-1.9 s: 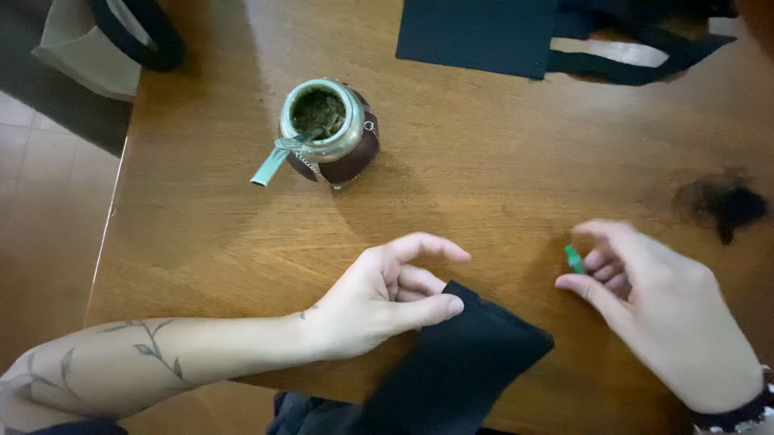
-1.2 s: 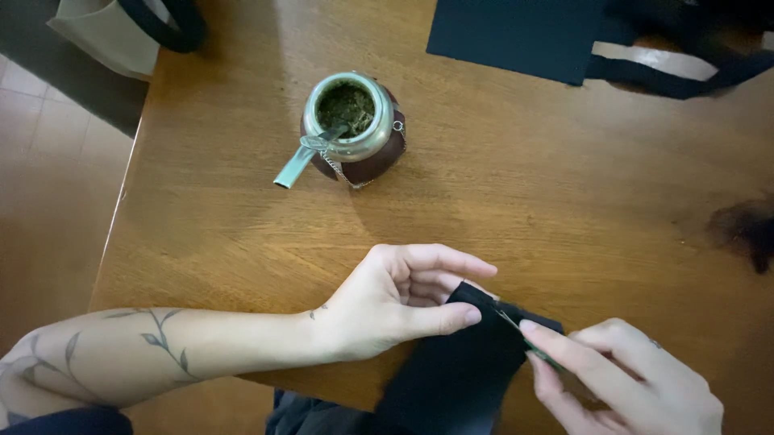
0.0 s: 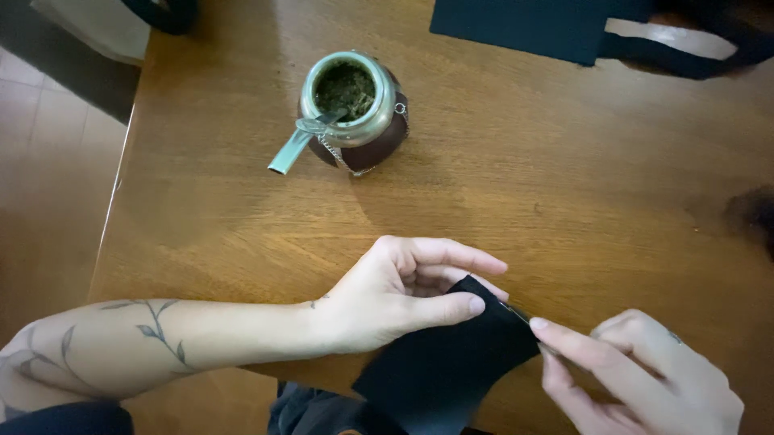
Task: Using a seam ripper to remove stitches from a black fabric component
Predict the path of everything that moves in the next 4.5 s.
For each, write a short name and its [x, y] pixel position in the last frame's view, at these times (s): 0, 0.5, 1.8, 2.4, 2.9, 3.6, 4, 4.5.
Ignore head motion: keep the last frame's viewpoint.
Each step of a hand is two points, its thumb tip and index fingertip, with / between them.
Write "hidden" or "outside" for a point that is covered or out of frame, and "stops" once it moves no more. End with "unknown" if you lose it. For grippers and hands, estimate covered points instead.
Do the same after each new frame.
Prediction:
green seam ripper: [544, 342] [539, 340] [535, 345] [525, 344] [536, 356] [538, 359] [520, 348] hidden
left hand: [477, 306]/[503, 274] [477, 310]/[506, 270] [480, 303]/[502, 278] [478, 315]/[506, 280] [476, 315]/[505, 277] [477, 316]/[505, 279] [479, 322]/[509, 285] [480, 324]/[510, 287]
right hand: [562, 322]/[541, 322] [551, 318]/[535, 324] [551, 324]/[529, 326] [540, 331]/[522, 323] [551, 337]/[529, 331] [558, 339]/[531, 335] [544, 337]/[521, 331] [542, 343]/[516, 329]

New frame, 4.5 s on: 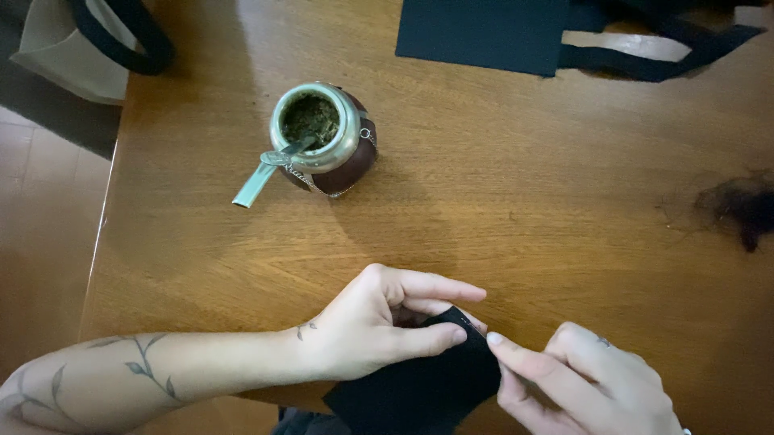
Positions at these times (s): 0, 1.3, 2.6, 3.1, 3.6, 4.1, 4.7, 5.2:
small black fabric piece: [418, 384] [413, 392] [440, 403] [439, 401] [435, 409] [437, 412] [438, 397] [432, 390]
left hand: [459, 337]/[487, 298] [460, 344]/[488, 297] [470, 361]/[491, 325] [466, 359]/[482, 329] [470, 378]/[480, 355] [469, 377]/[479, 360] [469, 344]/[479, 336] [464, 298]/[464, 295]
right hand: [525, 351]/[496, 339] [520, 354]/[492, 342] [512, 286]/[518, 241] [738, 195]/[750, 200] [481, 307]/[492, 268] [514, 279]/[515, 276] [512, 325]/[519, 264] [503, 319]/[498, 297]

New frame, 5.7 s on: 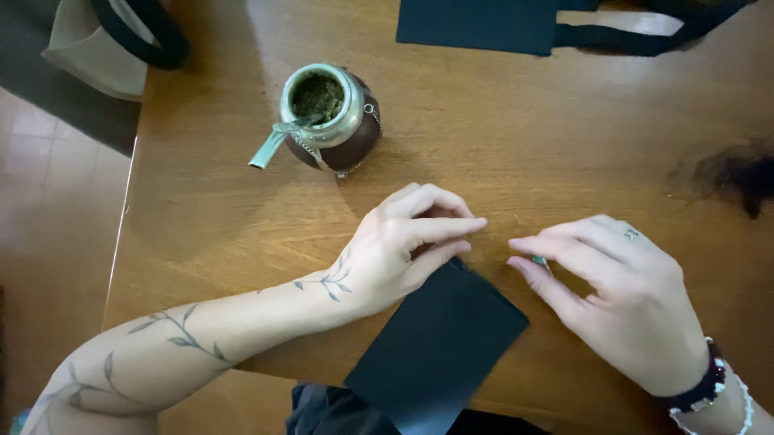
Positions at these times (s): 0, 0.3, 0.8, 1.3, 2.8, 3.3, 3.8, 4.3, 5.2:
small black fabric piece: [437, 346] [435, 350] [433, 355] [453, 365] [497, 304] [500, 307] [508, 309] [507, 314] [506, 306]
left hand: [466, 242]/[486, 222] [451, 225]/[478, 198] [452, 296]/[433, 259] [470, 296]/[477, 289] [525, 283]/[529, 273] [526, 272]/[510, 276] [523, 271]/[515, 275] [528, 274]/[520, 273] [527, 269]/[520, 270]
right hand: [514, 259]/[516, 247] [506, 246]/[507, 226] [456, 239]/[464, 226] outside [582, 252]/[576, 256] [544, 256]/[546, 254] [585, 228]/[571, 246] [548, 267]/[553, 262] [545, 251]/[543, 266]

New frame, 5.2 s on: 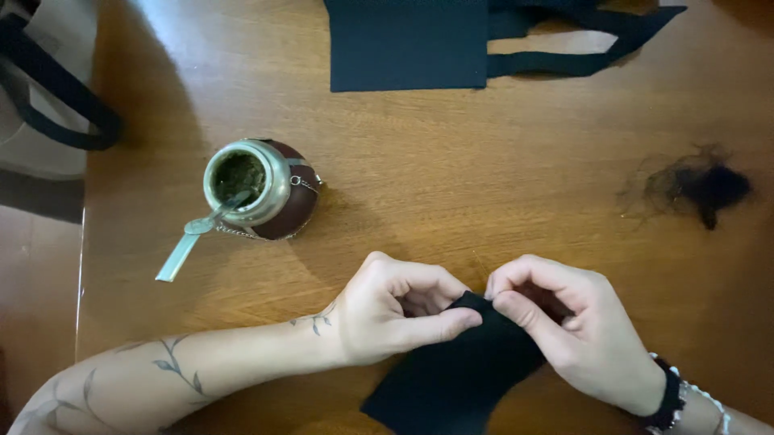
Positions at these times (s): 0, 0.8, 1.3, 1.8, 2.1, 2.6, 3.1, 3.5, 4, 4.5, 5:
small black fabric piece: [452, 369] [446, 379] [436, 394] [441, 394] [440, 391] [445, 389] [436, 386] [426, 385] [430, 383] [403, 392] [400, 392]
left hand: [474, 322]/[469, 321] [474, 338]/[470, 328] [471, 347]/[480, 335] [476, 346]/[483, 330] [476, 347]/[464, 327] [477, 343]/[484, 293] [476, 343]/[494, 305] [470, 350]/[476, 342] [473, 347]/[465, 352] [461, 355]/[467, 346] [462, 351]/[430, 347]
right hand: [495, 295]/[495, 310] [519, 300]/[516, 316] [593, 295]/[589, 310] [503, 362]/[484, 318] [494, 338]/[499, 336] [508, 308]/[508, 327] [518, 294]/[516, 313] [513, 294]/[511, 314] [526, 302]/[522, 311] [517, 328]/[526, 342] [524, 309]/[528, 320]

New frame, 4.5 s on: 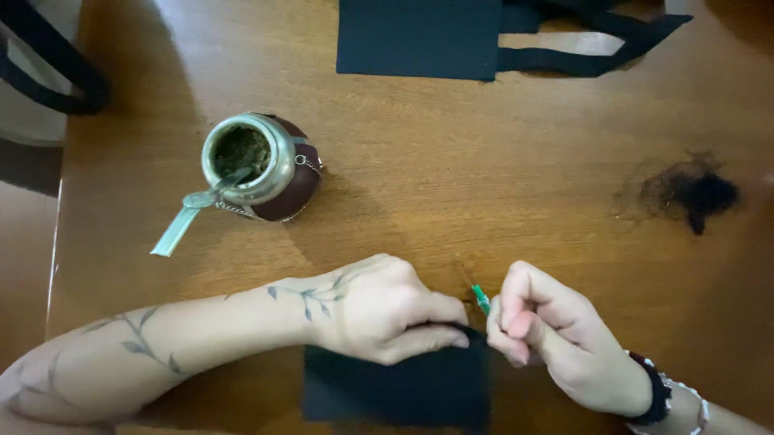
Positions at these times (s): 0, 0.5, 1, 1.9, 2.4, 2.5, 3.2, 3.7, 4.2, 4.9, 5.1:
small black fabric piece: [399, 379] [397, 379] [399, 385] [426, 359] [432, 355] [438, 351] [443, 382] [439, 370] [440, 373] [428, 381] [432, 371]
left hand: [459, 344]/[464, 335] [462, 339]/[428, 335] [462, 353]/[435, 350] [458, 320]/[433, 328] [466, 312]/[462, 327] [468, 315]/[444, 325] [468, 326]/[458, 336] [473, 324]/[479, 325] [473, 333]/[477, 327] [466, 337]/[441, 339] [468, 315]/[410, 319]
right hand: [517, 318]/[523, 333] [522, 301]/[525, 311] [480, 330]/[524, 355] [652, 220]/[670, 179] [629, 242]/[599, 242] [530, 328]/[526, 275] [483, 330]/[482, 317] [518, 287]/[511, 290] [518, 303]/[515, 320] [772, 208]/[741, 213] [562, 285]/[564, 287]

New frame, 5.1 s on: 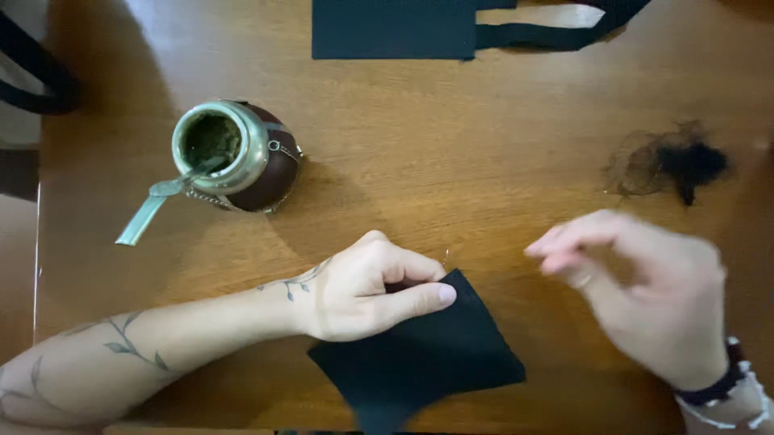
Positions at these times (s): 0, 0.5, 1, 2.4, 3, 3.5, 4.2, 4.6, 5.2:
small black fabric piece: [417, 350] [410, 360] [407, 365] [409, 351] [411, 363] [412, 357] [432, 340] [424, 362] [423, 366]
left hand: [452, 293]/[394, 300] [455, 313]/[422, 319] [452, 316]/[427, 321] [451, 299]/[416, 314] [453, 317]/[420, 319] [455, 310]/[456, 315] [451, 295]/[470, 284] [431, 342]/[443, 337] [455, 338]/[462, 306]
right hand: [546, 259]/[549, 261] [483, 302]/[474, 294] [504, 278]/[500, 283] [479, 324]/[475, 299] [477, 292]/[475, 293] [577, 260]/[573, 255] [677, 187]/[670, 162] [625, 187]/[660, 150] [486, 362]/[482, 291]

